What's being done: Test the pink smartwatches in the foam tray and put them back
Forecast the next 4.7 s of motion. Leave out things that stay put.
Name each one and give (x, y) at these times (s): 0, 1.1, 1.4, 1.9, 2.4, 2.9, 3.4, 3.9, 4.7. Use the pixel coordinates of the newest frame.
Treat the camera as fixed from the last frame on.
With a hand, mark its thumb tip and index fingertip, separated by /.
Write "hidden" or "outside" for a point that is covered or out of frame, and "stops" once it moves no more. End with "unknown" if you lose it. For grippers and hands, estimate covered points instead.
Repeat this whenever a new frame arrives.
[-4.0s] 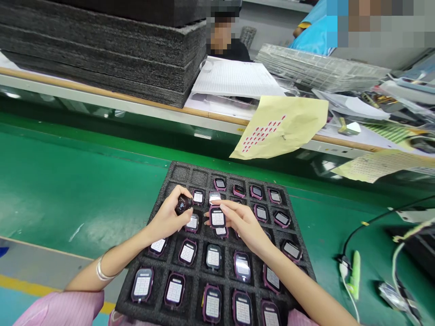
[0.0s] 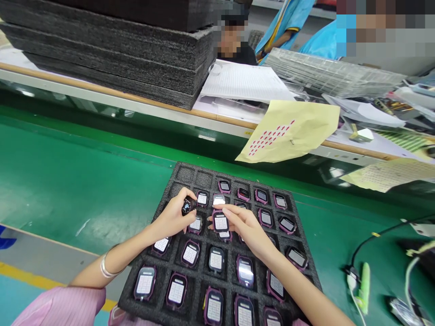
black smartwatch: (188, 206) (197, 203) (197, 204) (196, 206) (195, 204) (188, 203) stops
left hand: (195, 211)/(195, 201) (196, 205)/(204, 193) (199, 204)/(206, 195) (202, 204)/(204, 196) (201, 202)/(203, 196) (196, 207)/(195, 196) (192, 209)/(193, 199) stops

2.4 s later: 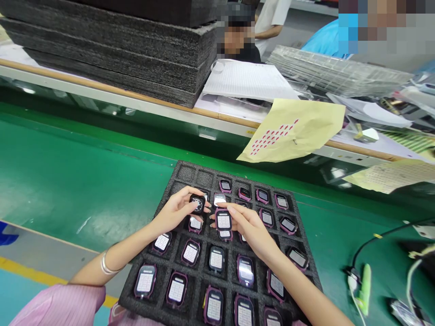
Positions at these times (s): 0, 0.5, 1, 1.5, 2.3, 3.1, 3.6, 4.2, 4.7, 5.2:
black smartwatch: (196, 204) (189, 202) (188, 204) (187, 202) (188, 204) (188, 202) (197, 203) stops
left hand: (202, 201)/(204, 195) (197, 207)/(196, 195) (193, 208)/(194, 198) (191, 207)/(193, 197) (193, 208)/(194, 199) (198, 208)/(195, 195) (197, 205)/(203, 194) (201, 204)/(204, 196) stops

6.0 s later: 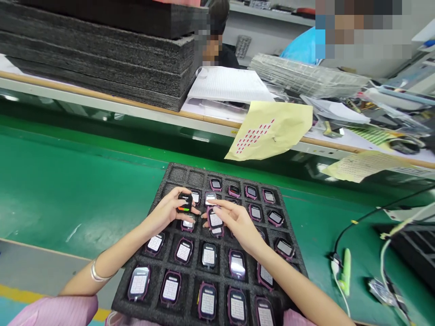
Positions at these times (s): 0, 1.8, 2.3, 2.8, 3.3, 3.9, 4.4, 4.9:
black smartwatch: (184, 203) hidden hidden hidden (283, 246) (274, 245) (274, 248) (255, 234)
pink smartwatch: (215, 217) hidden hidden (284, 217) (262, 219) (258, 219) (257, 221) (250, 221)

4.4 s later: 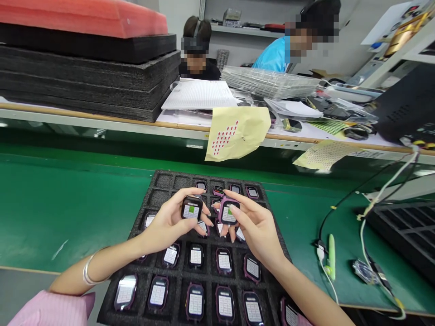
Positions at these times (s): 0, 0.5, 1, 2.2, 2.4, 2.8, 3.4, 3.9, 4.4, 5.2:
black smartwatch: (192, 210) (190, 207) (167, 196) (157, 178) (159, 177) (161, 180) (165, 183) stops
pink smartwatch: (229, 211) (222, 211) (190, 181) (182, 182) stops
pink smartwatch: (201, 186) (201, 186) (201, 186) (201, 186) (201, 186) (201, 186) (203, 186) (188, 190) (190, 208) (194, 216)
pink smartwatch: (218, 191) (218, 191) (218, 191) (218, 191) (218, 191) (218, 189) (229, 193) (225, 205) (221, 218) (226, 224)
left hand: (202, 216)/(205, 192) (202, 220)/(202, 188) (180, 212)/(177, 179) (168, 188)/(166, 167) (167, 184)/(167, 166) (177, 185)/(178, 173) (205, 191)/(202, 183) (192, 203)/(196, 188) (192, 222)/(202, 196) (197, 224)/(203, 207)
right hand: (231, 206)/(225, 190) (220, 219)/(219, 189) (186, 190)/(185, 175) (216, 184)/(213, 181) (214, 190)/(211, 184) (215, 197)/(213, 185) (225, 200)/(222, 185) (220, 220)/(218, 191) (221, 225)/(214, 203) (225, 223)/(218, 210)

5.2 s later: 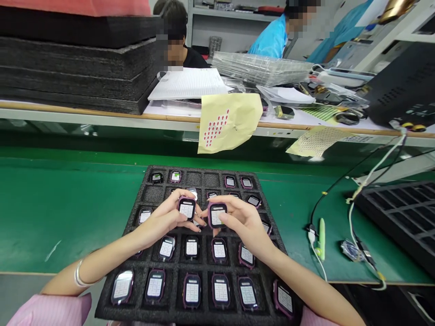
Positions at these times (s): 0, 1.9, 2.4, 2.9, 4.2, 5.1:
pink smartwatch: (186, 208) hidden hidden (179, 184) (200, 200) (198, 200)
pink smartwatch: (217, 215) hidden hidden (248, 184) (232, 200) (230, 202)

